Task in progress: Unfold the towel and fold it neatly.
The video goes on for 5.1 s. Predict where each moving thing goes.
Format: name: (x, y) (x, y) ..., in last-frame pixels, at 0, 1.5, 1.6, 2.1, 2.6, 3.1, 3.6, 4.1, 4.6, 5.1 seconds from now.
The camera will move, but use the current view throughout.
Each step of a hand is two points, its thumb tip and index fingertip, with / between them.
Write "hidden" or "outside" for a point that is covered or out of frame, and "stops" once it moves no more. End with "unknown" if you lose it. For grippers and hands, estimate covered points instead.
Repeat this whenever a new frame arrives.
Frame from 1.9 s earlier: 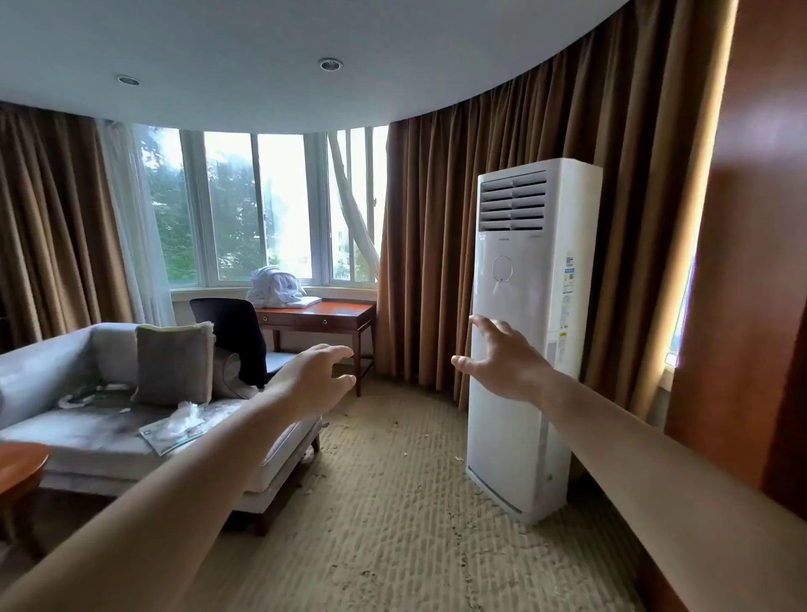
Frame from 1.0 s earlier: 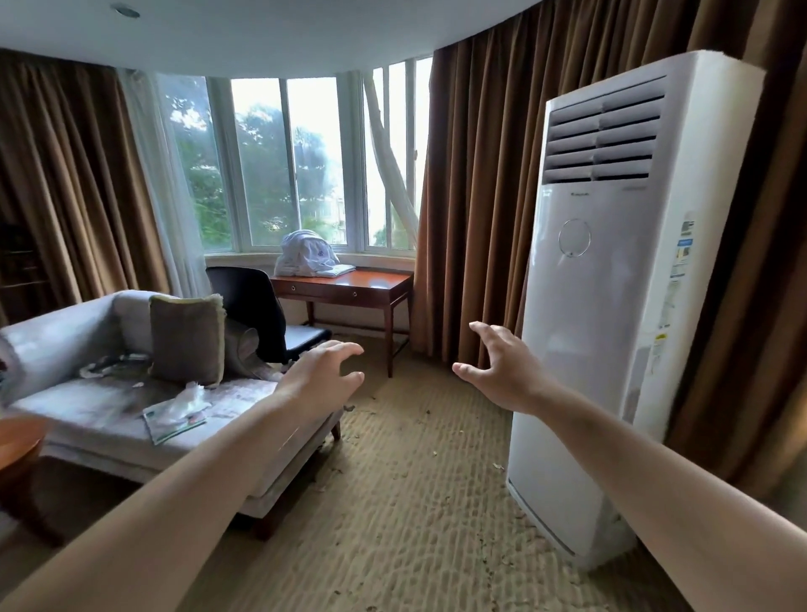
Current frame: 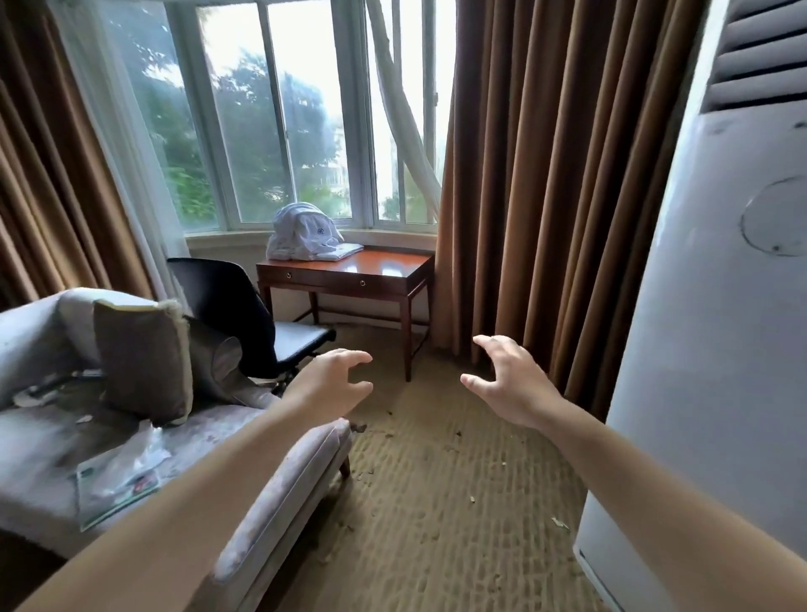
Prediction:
left hand: (368, 382)/(373, 354) (353, 240)/(352, 234) (352, 238)/(351, 232) (353, 238)/(349, 233) (350, 229)/(348, 226) (332, 230)/(331, 228) (321, 226)/(319, 225) (310, 219)/(310, 218) (299, 215)/(298, 211) (300, 194)/(300, 194)
right hand: (462, 372)/(475, 332) (388, 234)/(393, 222) (386, 231)/(390, 220) (381, 233)/(382, 226) (369, 226)/(370, 219) (348, 224)/(348, 219) (337, 224)/(336, 220) (323, 223)/(323, 220) (312, 217)/(315, 209) (307, 210)/(313, 207)

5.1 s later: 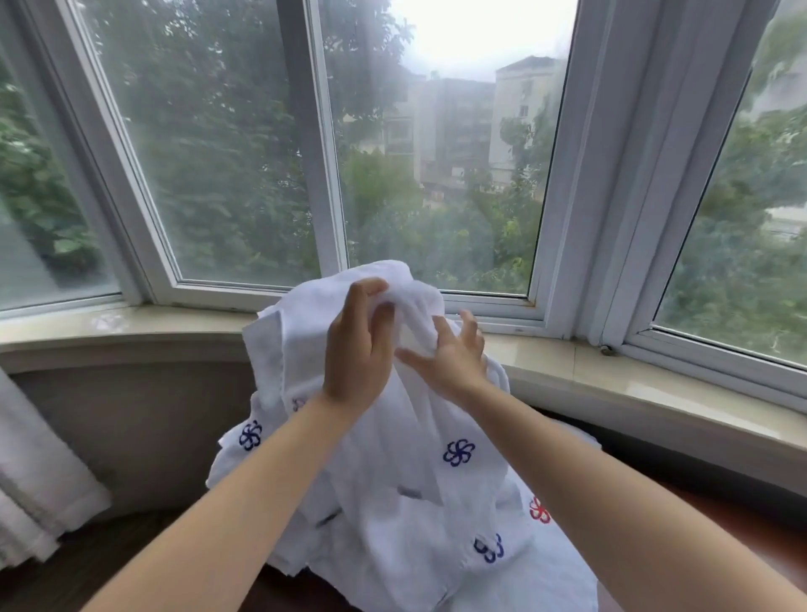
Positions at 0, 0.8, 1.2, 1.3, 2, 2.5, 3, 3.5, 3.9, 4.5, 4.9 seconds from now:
white towel with red flower emblem: (385, 347) (475, 408) (643, 513) (698, 521) outside outside outside outside outside outside outside
left hand: (383, 296)/(380, 286) (457, 353)/(461, 333) (616, 408)/(629, 391) (712, 422)/(699, 404) outside outside outside outside outside outside outside
right hand: (404, 349)/(427, 318) (547, 356)/(527, 344) unknown

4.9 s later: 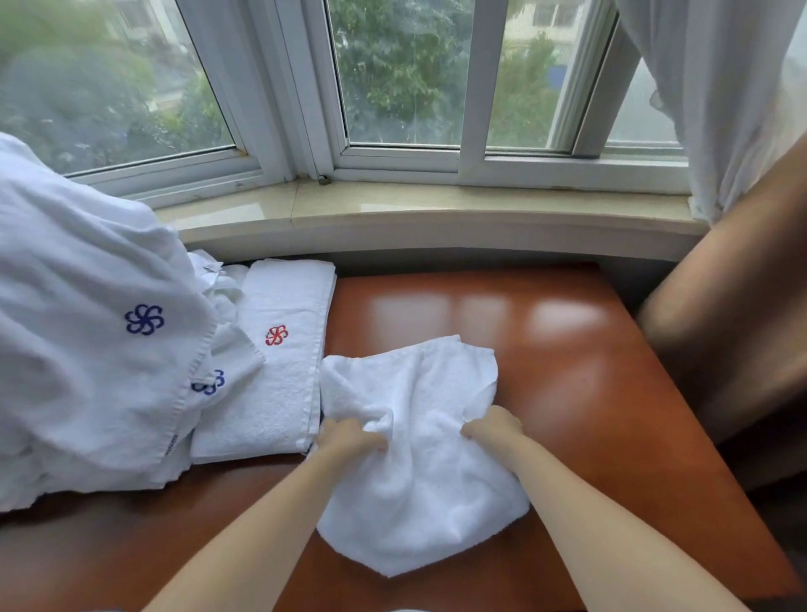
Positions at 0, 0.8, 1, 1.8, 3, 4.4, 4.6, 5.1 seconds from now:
white towel with red flower emblem: (419, 448) (442, 345) (443, 348) (455, 357) (463, 394) (477, 407) (480, 408) (493, 413)
left hand: (386, 440)/(368, 441) (379, 363)/(390, 365) (391, 397)/(397, 391) (442, 432)/(440, 396) (370, 460)/(363, 485) (357, 475)/(358, 497) (359, 477)/(357, 495) (404, 513)/(419, 502)
right hand: (469, 427)/(474, 423) (500, 366)/(533, 342) (519, 381)/(538, 368) (528, 407)/(533, 398) (546, 420)/(536, 407) (576, 449)/(582, 454) (615, 449)/(613, 439) (538, 440)/(529, 425)

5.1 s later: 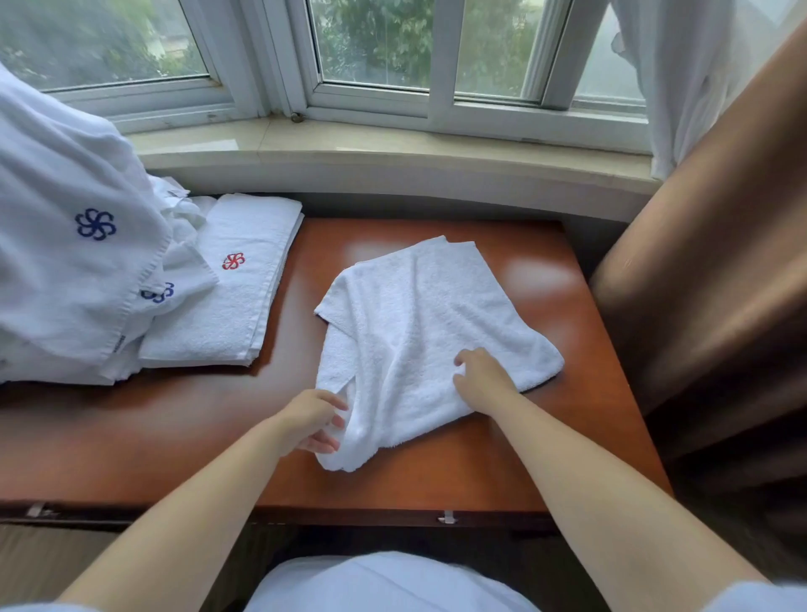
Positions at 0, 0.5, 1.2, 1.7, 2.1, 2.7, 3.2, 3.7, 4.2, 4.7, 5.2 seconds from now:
white towel with red flower emblem: (422, 341) (417, 337) (438, 322) (430, 314) (424, 306) (429, 324) (427, 324) (395, 332) (405, 336) stops
left hand: (325, 419)/(343, 414) (341, 394)/(346, 371) (353, 330)/(345, 335) (344, 311)/(349, 307) (345, 284)/(380, 286) (366, 308)/(376, 288) (377, 307)/(368, 327) (291, 347)/(304, 331) (291, 335)/(293, 351) (286, 351)/(290, 360) (281, 365)/(288, 362)
right hand: (461, 368)/(458, 357) (380, 402)/(401, 357) (415, 351)/(400, 332) (372, 335)/(381, 304) (351, 304)/(370, 278) (477, 289)/(468, 294) (461, 276)/(455, 277) (419, 251)/(420, 252) (311, 389)/(317, 369) (388, 415)/(406, 378) (483, 458)/(485, 432)

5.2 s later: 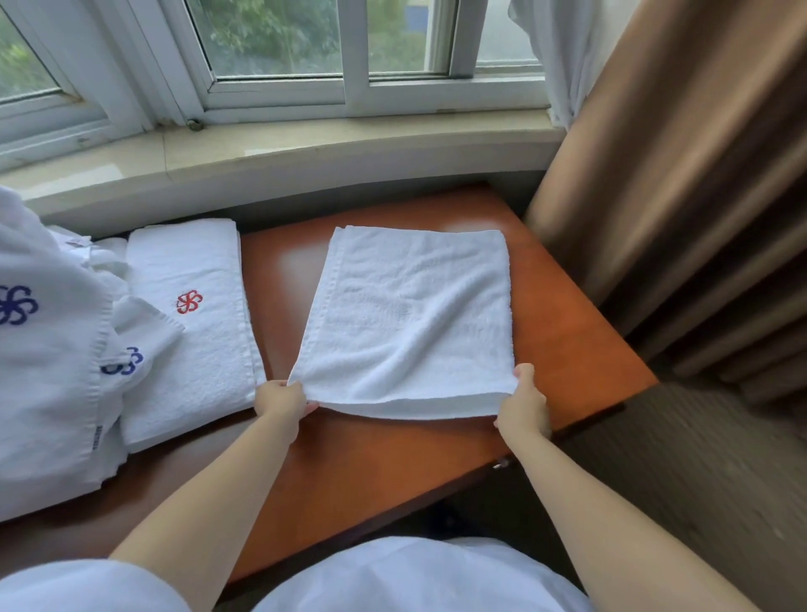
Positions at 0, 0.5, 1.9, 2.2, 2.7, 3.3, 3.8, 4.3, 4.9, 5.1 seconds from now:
white towel with red flower emblem: (414, 322) (419, 343) (407, 331) (400, 333) (396, 337) (396, 328) (399, 333) (396, 336) (390, 339) (363, 349)
left hand: (294, 391)/(297, 386) (310, 448)/(309, 440) (315, 272)/(307, 275) (289, 274)/(286, 280) (304, 292)/(271, 292) (290, 320)/(288, 336) (323, 351)/(297, 350) (309, 380)/(306, 382) (332, 431)/(311, 418) (319, 417)/(330, 420)
right hand: (520, 400)/(513, 378) (514, 387)/(525, 400) (404, 294)/(414, 284) (398, 295)/(407, 284) (442, 268)/(462, 260) (422, 311)/(437, 297) (461, 339)/(507, 325) (504, 371)/(522, 369) (480, 339)/(479, 328) (359, 379)/(344, 375)

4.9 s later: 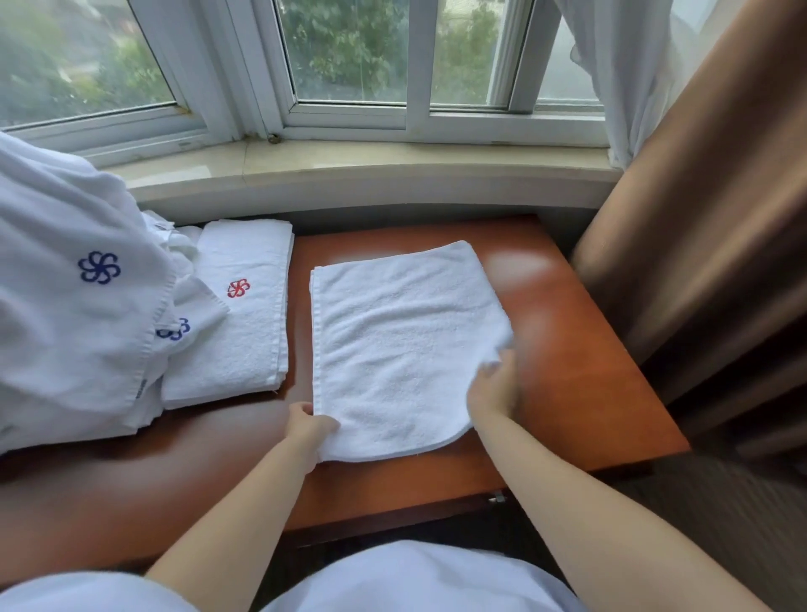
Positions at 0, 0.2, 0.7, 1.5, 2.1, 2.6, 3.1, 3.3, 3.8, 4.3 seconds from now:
white towel with red flower emblem: (403, 351) (374, 354) (353, 357) (357, 323) (344, 244) (354, 339) (354, 342) stops
left hand: (335, 427)/(319, 412) (325, 411)/(335, 416) (305, 432)/(323, 431) (328, 356)/(342, 357) (290, 115)/(310, 140) (310, 301)/(294, 296) (316, 356)/(314, 349) (340, 352)/(338, 343) (305, 376)/(310, 370) (328, 360)/(314, 370)
right hand: (491, 366)/(492, 355) (364, 381)/(350, 374) (318, 407)/(311, 402) (418, 354)/(410, 333) (435, 2)/(449, 38) (376, 286)/(398, 275) (388, 339)/(392, 329) (344, 334)/(349, 347) (378, 341)/(373, 350) (389, 335)/(387, 331)

